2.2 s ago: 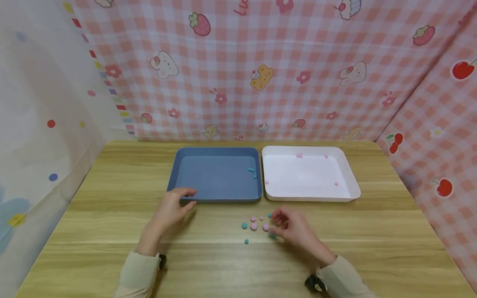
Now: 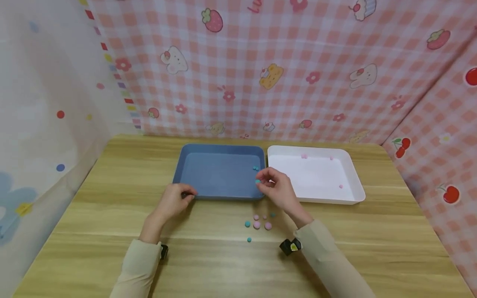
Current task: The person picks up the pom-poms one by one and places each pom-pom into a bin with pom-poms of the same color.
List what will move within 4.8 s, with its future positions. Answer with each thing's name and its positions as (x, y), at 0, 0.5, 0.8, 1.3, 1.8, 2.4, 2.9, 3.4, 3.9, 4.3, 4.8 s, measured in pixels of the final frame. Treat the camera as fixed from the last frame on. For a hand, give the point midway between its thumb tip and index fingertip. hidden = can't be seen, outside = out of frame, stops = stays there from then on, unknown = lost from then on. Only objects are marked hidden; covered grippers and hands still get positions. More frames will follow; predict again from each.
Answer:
teal pom-pom: (257, 181) (239, 170) (231, 164) (226, 160) (203, 184) hidden hidden hidden hidden hidden hidden
right hand: (254, 180) (238, 168) (230, 164) (225, 159) (231, 158) (241, 178) (243, 203) (240, 215) (239, 220) (240, 222) (239, 212)

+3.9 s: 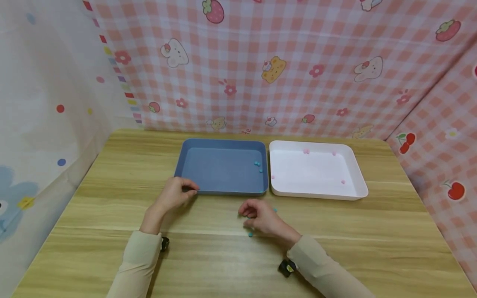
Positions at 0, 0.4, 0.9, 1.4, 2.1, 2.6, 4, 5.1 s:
teal pom-pom: (248, 219) (248, 219) hidden hidden hidden hidden (233, 188) (233, 188)
right hand: (241, 216) (242, 218) (240, 208) (240, 180) (231, 162) (229, 155) (234, 176) (244, 230)

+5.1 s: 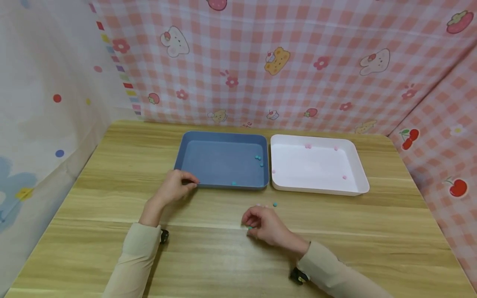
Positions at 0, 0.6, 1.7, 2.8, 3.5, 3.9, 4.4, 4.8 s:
small teal pom-pom: (250, 229) (250, 230) (249, 174) hidden hidden (199, 174) stops
right hand: (245, 224) (245, 226) (246, 174) (233, 150) (231, 147) (235, 147) (250, 161) (262, 176)

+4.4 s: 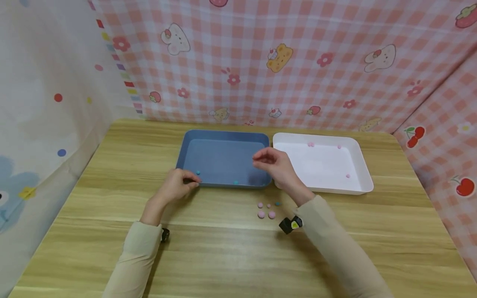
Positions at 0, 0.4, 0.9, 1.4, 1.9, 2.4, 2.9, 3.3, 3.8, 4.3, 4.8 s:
small teal pom-pom: (277, 204) (277, 204) (277, 204) (277, 204) (276, 205) (276, 205) (274, 202) (266, 185) (251, 171) (239, 161) (229, 153)
right hand: (252, 160) (264, 175) (274, 195) (273, 201) (271, 202) (272, 202) (270, 198) (262, 183) (248, 168) (236, 159) (226, 152)

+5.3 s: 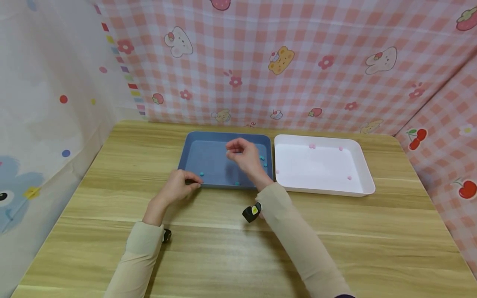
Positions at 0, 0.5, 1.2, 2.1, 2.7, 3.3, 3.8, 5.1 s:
left hand: (201, 183) (201, 182) (203, 183) (229, 185) (255, 200) (266, 212) (267, 214) (263, 215)
right hand: (226, 150) (226, 146) (256, 150) (312, 169) (327, 180) (328, 186) (330, 184) (327, 187)

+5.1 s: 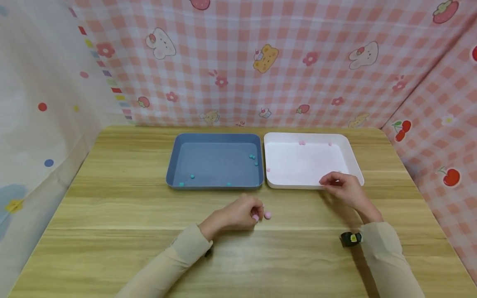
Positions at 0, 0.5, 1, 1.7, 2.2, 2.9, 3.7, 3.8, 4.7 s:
large pink pom-pom: (256, 218) (275, 190) (297, 164) (309, 174) stops
large pink pom-pom: (268, 215) (268, 215) (268, 215) (268, 215) (268, 215) (268, 215) (269, 215) (269, 214) (281, 186)
left hand: (255, 215) (273, 188) (294, 162) (300, 151) (290, 164) (280, 203) (268, 212) (268, 212) (281, 185)

